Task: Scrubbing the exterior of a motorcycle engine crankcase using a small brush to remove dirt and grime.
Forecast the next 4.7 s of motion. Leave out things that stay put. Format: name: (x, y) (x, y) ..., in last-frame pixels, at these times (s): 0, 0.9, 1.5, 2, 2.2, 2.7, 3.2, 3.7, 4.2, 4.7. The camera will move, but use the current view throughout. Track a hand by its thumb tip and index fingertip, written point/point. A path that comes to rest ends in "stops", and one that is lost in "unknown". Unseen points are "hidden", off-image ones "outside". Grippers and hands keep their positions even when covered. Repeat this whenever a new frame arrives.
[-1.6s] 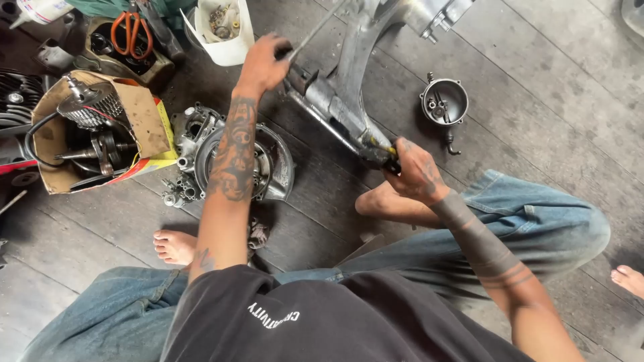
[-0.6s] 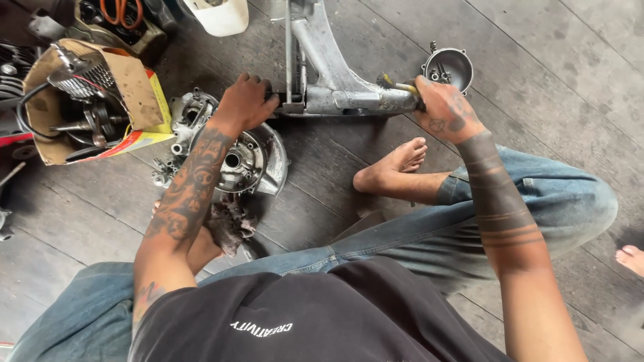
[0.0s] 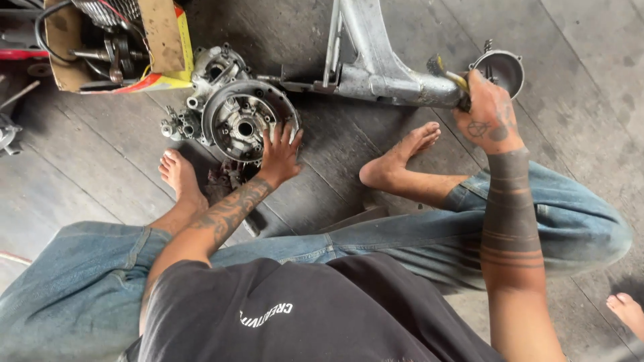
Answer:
large grey engine crankcase with swingarm: (367, 42) (375, 41) (380, 28) (403, 34) (401, 26) (405, 26) (404, 27) (409, 37) (404, 35) (405, 28)
small yellow-handled brush: (455, 78) (446, 82) (453, 79) (474, 86) (477, 79) (481, 77) (486, 81) (487, 87) (482, 84) (489, 75)
round silver crankcase half: (240, 113) (253, 113) stops
dark-handled screwdriver: (249, 221) (249, 221) hidden hidden hidden (159, 242) (271, 34) (271, 44) (273, 38) (273, 38)
dirty dark rag: (227, 181) (227, 181) (227, 181) (227, 181) (227, 181) (227, 181) (227, 181) (211, 187) (196, 193) (170, 209)
left hand: (300, 165)/(299, 131) (202, 148)/(213, 138) outside (161, 189)/(140, 164) (200, 206)/(178, 187) (155, 258)/(148, 244) (266, 47)/(270, 38) (258, 49)/(267, 35) (258, 196)/(206, 179) (156, 221)/(149, 214)
right hand: (457, 110)/(466, 88) (460, 117)/(466, 102) (467, 114)/(472, 99) (483, 123)/(490, 107) (486, 114)/(492, 101) (492, 110)/(495, 95) (490, 115)/(495, 94) (488, 121)/(495, 101) (483, 118)/(488, 99) (488, 107)/(492, 91)

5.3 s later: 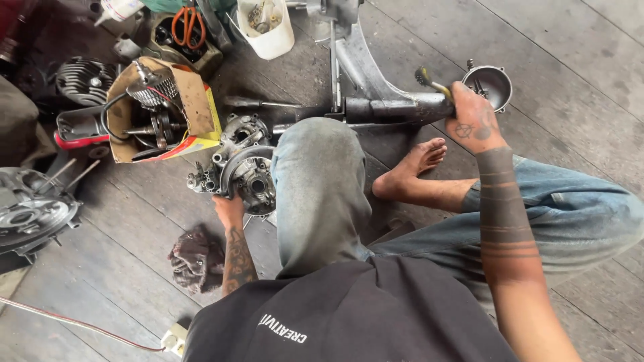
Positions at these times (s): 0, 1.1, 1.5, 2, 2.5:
small yellow-handled brush: (440, 88) (446, 79) (445, 66) (389, 73) (398, 85)
round silver crankcase half: (245, 166) (217, 217) (209, 167) stops
left hand: (235, 189)/(223, 197) (195, 224)/(187, 226) (90, 224)/(85, 213) (320, 104)/(316, 106) (325, 123)/(324, 116)
right hand: (458, 116)/(455, 103) (459, 104)/(455, 87) (434, 96)/(445, 65) (374, 93)/(401, 93) (381, 105)/(402, 100)

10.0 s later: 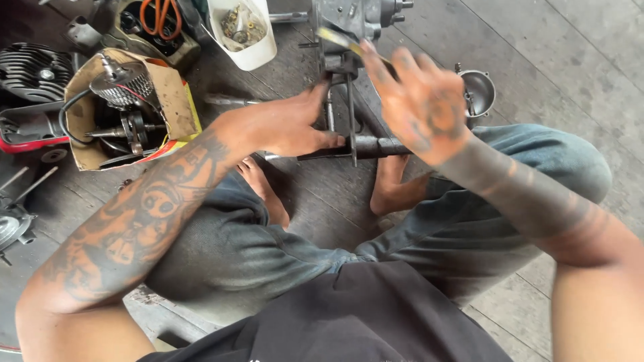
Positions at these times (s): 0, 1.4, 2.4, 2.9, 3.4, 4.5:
small yellow-handled brush: (354, 47) (368, 47) (363, 51) (369, 51) (341, 45) (334, 51)
left hand: (335, 144)/(325, 91) (329, 145)/(328, 99) (325, 148)/(327, 109) (322, 144)/(317, 116) (325, 143)/(330, 108) (326, 145)/(323, 114)
right hand: (391, 77)/(363, 37) (408, 83)/(384, 43) (399, 75)/(372, 42) (399, 54)/(379, 43) (387, 64)/(356, 41) (375, 107)/(350, 49)

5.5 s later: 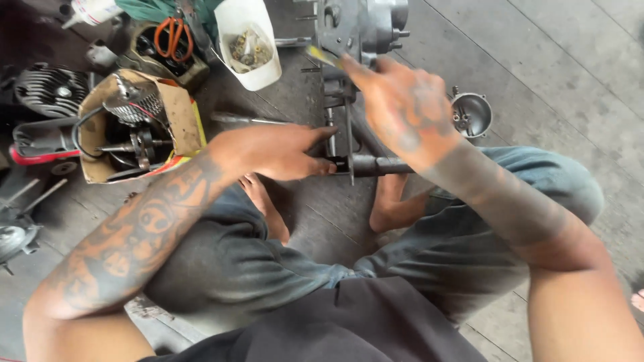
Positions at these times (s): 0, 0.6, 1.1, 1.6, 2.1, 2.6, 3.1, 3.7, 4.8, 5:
small yellow-handled brush: (334, 61) (336, 69) (354, 69) (337, 60) (408, 75) (383, 49) (387, 57) (385, 65) (380, 59) (379, 44)
right hand: (378, 97)/(348, 59) (376, 105)/(348, 66) (387, 104)/(359, 64) (377, 98)/(351, 58) (451, 101)/(427, 82) (421, 85)/(400, 45) (422, 91)/(404, 46) (410, 103)/(397, 61) (414, 99)/(394, 53) (416, 94)/(395, 50)

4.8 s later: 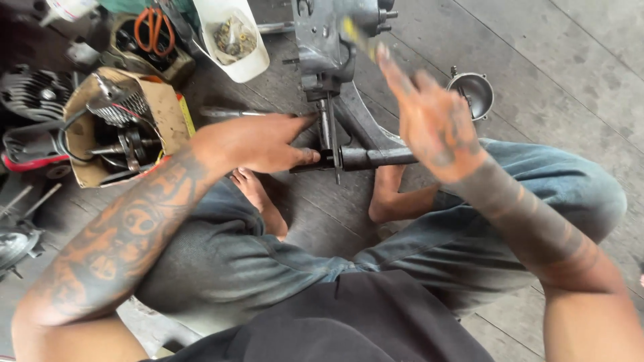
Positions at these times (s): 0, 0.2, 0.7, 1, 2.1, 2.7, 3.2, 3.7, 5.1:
large grey engine crankcase with swingarm: (342, 90) (344, 95) (349, 95) (352, 96) (346, 93) (350, 92) (344, 96) (360, 103) (360, 103)
small yellow-handled brush: (367, 44) (366, 27) (368, 40) (364, 36) (368, 51) (369, 44) (360, 51) (378, 39) hidden
left hand: (309, 156)/(312, 123) (307, 157)/(312, 127) (305, 155)/(304, 125) (307, 155)/(309, 113) (308, 154)/(312, 124) (305, 155)/(310, 120) (303, 152)/(303, 112) (306, 156)/(307, 116) (303, 153)/(304, 111)
right hand: (406, 86)/(382, 38) (407, 81)/(383, 34) (409, 88)/(384, 38) (406, 84)/(382, 37) (407, 101)/(385, 52) (405, 96)/(386, 45) (398, 91)/(377, 44) (406, 84)/(389, 37) (402, 105)/(384, 66)

